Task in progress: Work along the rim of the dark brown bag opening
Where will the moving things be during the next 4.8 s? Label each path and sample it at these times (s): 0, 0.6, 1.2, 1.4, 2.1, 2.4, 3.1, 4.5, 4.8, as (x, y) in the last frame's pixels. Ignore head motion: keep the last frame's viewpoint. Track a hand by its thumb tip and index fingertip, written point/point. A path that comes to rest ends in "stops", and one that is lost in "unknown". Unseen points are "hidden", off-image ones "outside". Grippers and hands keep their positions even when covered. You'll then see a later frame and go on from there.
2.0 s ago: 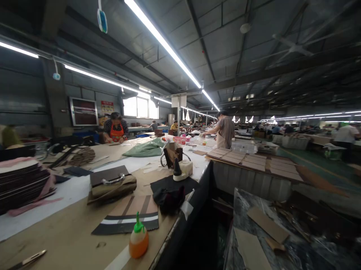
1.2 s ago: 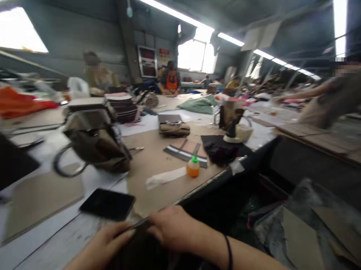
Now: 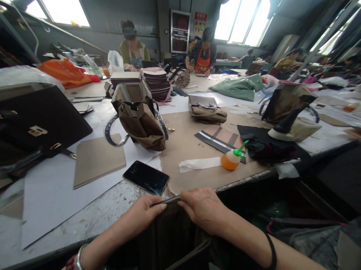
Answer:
dark brown bag with olive lining: (168, 235) (171, 233) (171, 230) (172, 228) (175, 233) (179, 244) (187, 241) (173, 232) (174, 231)
left hand: (168, 207)/(169, 215) (170, 209)/(170, 217) (174, 210)/(173, 216) (176, 210)/(175, 216) (177, 216)/(175, 221) (189, 228)/(186, 233) (193, 220)/(193, 225) (185, 214)/(182, 218) (187, 216)/(183, 219)
right hand: (182, 203)/(186, 207) (182, 199)/(186, 203) (184, 200)/(187, 201) (184, 199)/(189, 197) (186, 204)/(186, 203) (189, 212)/(191, 211) (202, 208)/(203, 206) (191, 199)/(191, 196) (191, 198)/(190, 195)

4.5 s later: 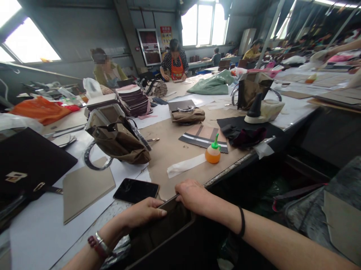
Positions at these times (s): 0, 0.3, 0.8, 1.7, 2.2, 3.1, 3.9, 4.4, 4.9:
dark brown bag with olive lining: (164, 236) (164, 234) (170, 235) outside (181, 264) (180, 234) (186, 226) (186, 226) (196, 226)
left hand: (170, 216)/(171, 220) (171, 217)/(171, 221) (184, 214)/(187, 216) (156, 257)/(172, 242) (170, 244)/(187, 227) (178, 215)/(191, 204) (185, 211)/(191, 206) (190, 208)/(191, 211) (185, 203)/(189, 205)
right hand: (178, 201)/(179, 198) (178, 200)/(178, 197) (183, 204)/(182, 204) (181, 240)/(178, 237) (202, 254)/(220, 255) (190, 199)/(190, 198) (187, 198)/(187, 193) (187, 200)/(184, 193) (207, 199)/(208, 188)

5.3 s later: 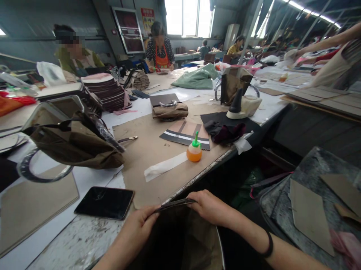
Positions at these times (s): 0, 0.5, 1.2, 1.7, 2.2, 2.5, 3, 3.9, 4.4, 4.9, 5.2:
dark brown bag with olive lining: (179, 238) (185, 262) (152, 258) (152, 247) (150, 245) (149, 245) (148, 247) (158, 246) (156, 244) (155, 243) (153, 240)
left hand: (161, 212)/(167, 208) (163, 221)/(168, 209) (146, 216)/(148, 222) (145, 209)/(145, 217) (146, 208)/(148, 216) (144, 208)/(149, 214) (143, 210)/(150, 213) (146, 215)/(152, 220) (148, 214)/(155, 217) (151, 212)/(159, 214) (151, 209)/(162, 208)
right hand: (190, 203)/(188, 208) (195, 220)/(195, 227) (173, 211)/(172, 215) (172, 205)/(176, 211) (171, 204)/(176, 210) (171, 203)/(177, 208) (170, 214)/(172, 213) (170, 208)/(173, 208) (167, 207)/(167, 209) (164, 207)/(166, 206) (163, 202)/(170, 205)

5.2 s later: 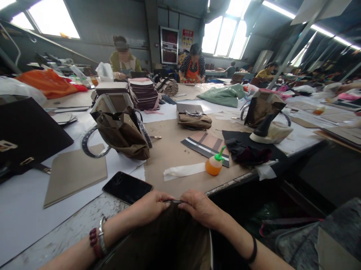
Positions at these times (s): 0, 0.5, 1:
dark brown bag with olive lining: (168, 238) (168, 230) (170, 236)
right hand: (180, 206)/(185, 210) (172, 206)/(178, 209) (182, 204)/(184, 206)

